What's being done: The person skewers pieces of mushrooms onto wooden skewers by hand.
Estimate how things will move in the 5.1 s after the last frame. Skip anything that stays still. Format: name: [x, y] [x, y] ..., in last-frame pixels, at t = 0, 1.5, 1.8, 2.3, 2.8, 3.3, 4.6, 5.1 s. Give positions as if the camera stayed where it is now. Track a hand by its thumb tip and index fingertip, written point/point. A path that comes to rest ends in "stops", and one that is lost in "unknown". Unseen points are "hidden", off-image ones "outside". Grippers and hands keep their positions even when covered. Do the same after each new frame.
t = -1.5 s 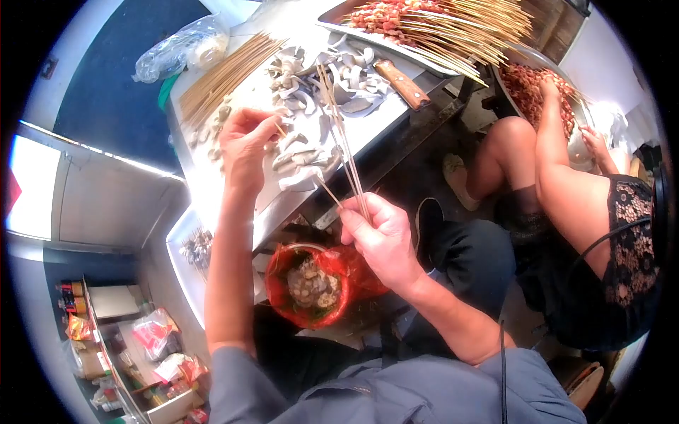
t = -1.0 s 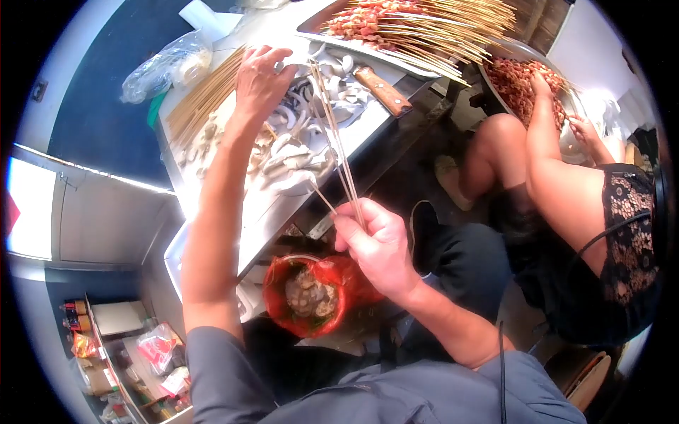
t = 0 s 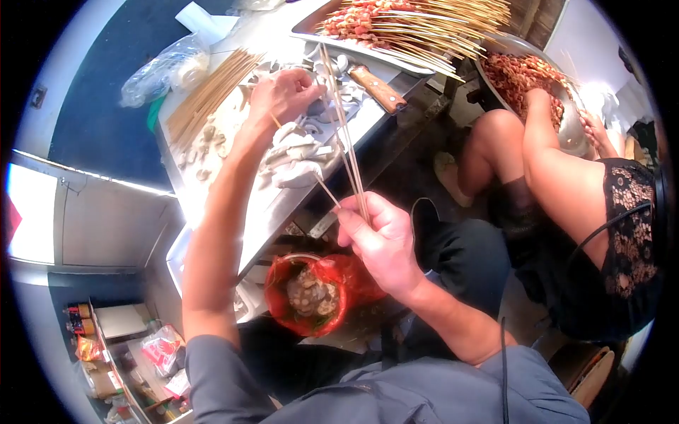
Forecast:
wooden skewer loaded with mushrooms: [296, 155] [258, 203] [258, 204] [259, 203] [229, 239] [175, 259] stops
bunch of wooden skewers: [346, 138] [294, 176] [295, 177] [295, 175] [236, 215] [217, 255] [222, 255] [224, 254]
gray oyster mushroom slice: hidden [222, 184] [239, 191] [243, 189] hidden hidden hidden hidden
left hand: [312, 91]/[308, 91] [214, 174]/[214, 163] [234, 184]/[229, 164] [236, 186]/[229, 169] [209, 233]/[220, 222] [170, 265]/[167, 249] [176, 262]/[169, 251] [172, 263]/[169, 254]
right hand: [343, 214]/[338, 217] [311, 241]/[309, 245] [313, 242]/[309, 246] [309, 240]/[305, 244] [269, 261]/[276, 261] [255, 282]/[264, 282] [258, 292]/[261, 290] [258, 292]/[262, 291]

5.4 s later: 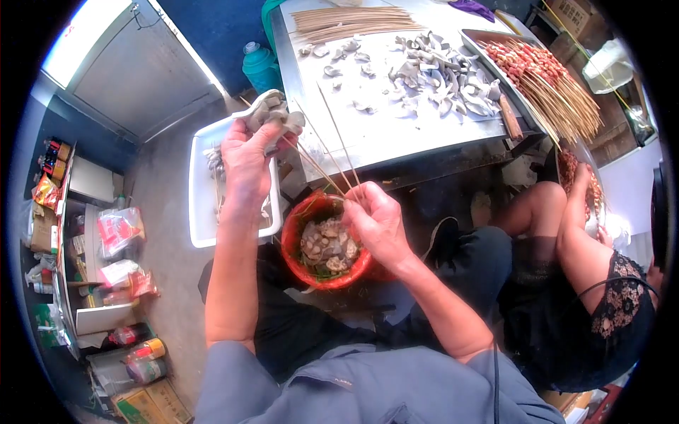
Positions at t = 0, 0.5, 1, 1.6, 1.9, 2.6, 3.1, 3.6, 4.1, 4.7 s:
wooden skewer loaded with mushrooms: [276, 119] [297, 128] [295, 130] [305, 132] [302, 135] [315, 147] [331, 159] [336, 161] [356, 168] [286, 164]
bunch of wooden skewers: [335, 146] [342, 147] [342, 144] [354, 138] [343, 139] [348, 142] [364, 137] [342, 139] [374, 132] [328, 158]
left hand: [274, 118]/[268, 107] [299, 129]/[295, 114] [283, 118]/[290, 111] [294, 118]/[299, 118] [276, 116]/[282, 118] [302, 126]/[303, 130] [315, 134]/[318, 134] [317, 132]/[321, 136] [351, 158]/[354, 151] [257, 195]/[279, 166]
right hand: [348, 202]/[349, 204] [348, 202]/[348, 205] [347, 199]/[348, 202] [354, 196]/[355, 198] [354, 193]/[356, 194] [360, 198]/[361, 199] [355, 197]/[355, 199] [352, 185]/[348, 181] [365, 185]/[356, 185] [330, 206]/[325, 217]

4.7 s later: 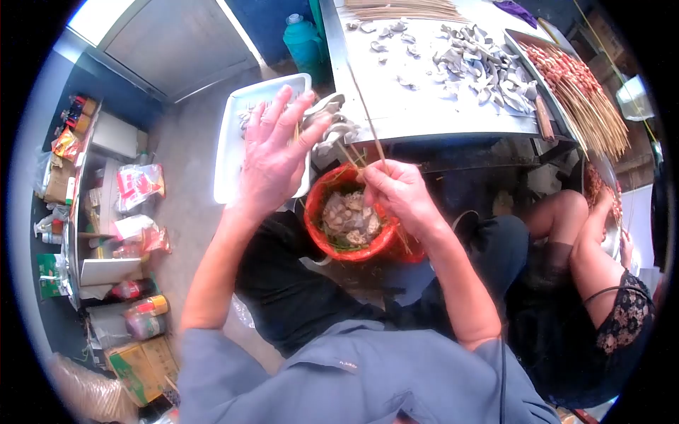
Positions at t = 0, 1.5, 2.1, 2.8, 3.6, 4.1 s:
wooden skewer loaded with mushrooms: [329, 122] [283, 167] hidden hidden hidden hidden
bunch of wooden skewers: [371, 122] [338, 127] [344, 137] [395, 127] [499, 112] [499, 118]
left hand: [297, 146]/[325, 119] [270, 172]/[266, 177] [330, 138]/[338, 136] [365, 75]/[386, 88] [491, 70]/[500, 73] [472, 56]/[470, 56]
right hand: [367, 169]/[361, 179] [352, 168]/[357, 188] [352, 173]/[346, 196] [410, 166]/[404, 161] [495, 148]/[492, 153] [494, 149]/[488, 151]

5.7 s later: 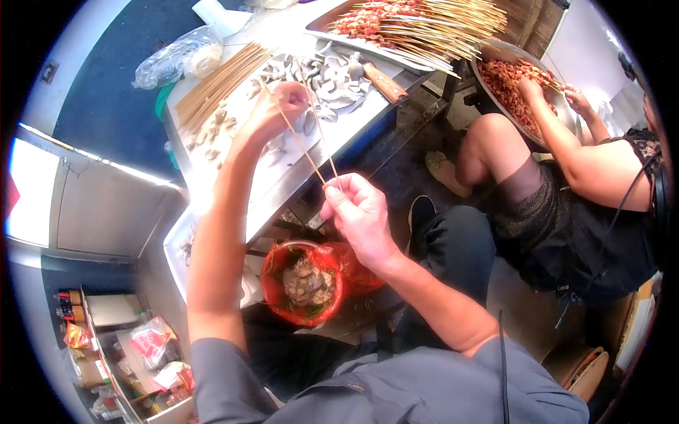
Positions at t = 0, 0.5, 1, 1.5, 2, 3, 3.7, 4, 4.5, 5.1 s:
bunch of wooden skewers: [315, 152] [298, 165] [286, 175] [286, 174] [292, 175] [307, 164] [290, 174] [289, 175] [290, 175] [295, 175]
gray oyster mushroom piece: hidden [245, 121] [232, 123] [226, 122] [260, 135] hidden hidden hidden hidden hidden
gray oyster mushroom piece: hidden hidden hidden hidden hidden [252, 121] [226, 139] [223, 140] [221, 137] [253, 150]
left hand: [301, 105]/[303, 104] [239, 118]/[238, 110] [226, 131]/[222, 121] [211, 130]/[213, 125] [242, 143]/[243, 145] [245, 121]/[246, 120] [217, 134]/[214, 130] [216, 133]/[214, 131] [209, 134]/[211, 130] [241, 144]/[237, 145]
right hand: [330, 186]/[325, 193] [318, 202]/[315, 207] [311, 211]/[309, 218] [313, 209]/[312, 215] [316, 209]/[314, 214] [325, 198]/[322, 204] [316, 209]/[314, 215] [317, 209]/[315, 216] stops

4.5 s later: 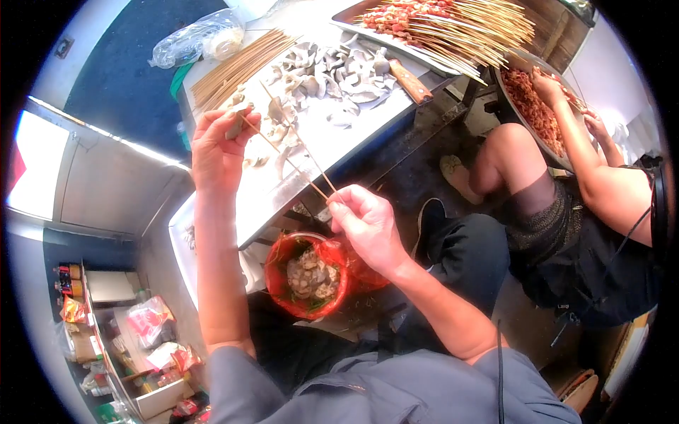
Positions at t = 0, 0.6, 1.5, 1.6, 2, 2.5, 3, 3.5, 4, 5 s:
bunch of wooden skewers: [308, 166] [312, 167] [347, 148] [334, 154] [316, 164] [318, 164] [325, 157] [321, 161] [318, 161] [310, 167]
gray oyster mushroom piece: [239, 121] [271, 138] [324, 138] [310, 151] [296, 166] [297, 168] [305, 155] [303, 161] [298, 163] [294, 171]
slim oyster mushroom piece: hidden hidden [285, 97] [268, 106] [247, 109] [263, 117] [293, 138] [290, 143] [290, 149] [285, 156]
broad oyster mushroom piece: hidden hidden hidden hidden hidden hidden hidden [250, 108] [250, 112] [242, 123]
left hand: [226, 117]/[228, 113] [259, 131]/[255, 131] [275, 103]/[282, 95] [258, 106]/[266, 98] [233, 113]/[242, 100] [255, 120]/[255, 123] [276, 102]/[269, 95] [246, 106]/[247, 100] [240, 117]/[241, 103] [226, 124]/[228, 111]
right hand: [334, 203]/[331, 209] [337, 204]/[334, 209] [360, 182]/[356, 187] [352, 191]/[348, 196] [341, 200]/[337, 205] [342, 200]/[338, 206] [346, 194]/[342, 201] [344, 197]/[341, 205] [343, 198]/[339, 204] [338, 204]/[335, 208]

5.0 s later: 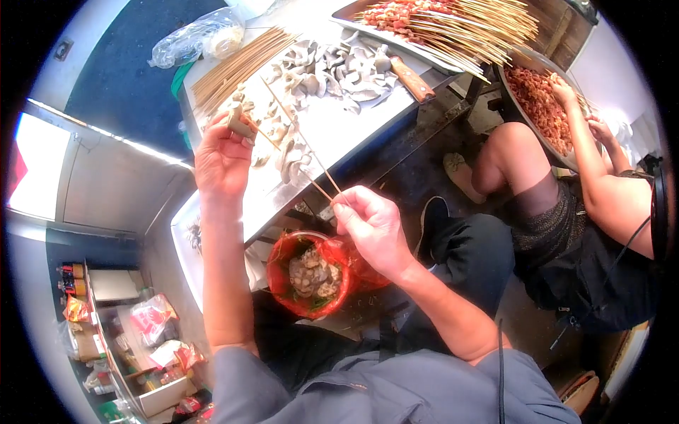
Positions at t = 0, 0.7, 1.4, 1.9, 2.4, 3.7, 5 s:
bunch of wooden skewers: [310, 167] [307, 169] [312, 173] [342, 153] [349, 150] hidden [341, 157]
broad oyster mushroom piece: [241, 123] [239, 130] [283, 164] [307, 138] [314, 136] hidden [311, 140]
left hand: [224, 125]/[227, 111] [219, 125]/[221, 117] [275, 153]/[266, 151] [277, 110]/[278, 103] [276, 96]/[277, 93] [262, 104]/[259, 96] [273, 87]/[273, 81]
right hand: [338, 205]/[335, 210] [336, 207]/[335, 211] [339, 212]/[335, 216] [352, 190]/[348, 195] [358, 189]/[354, 193] unknown

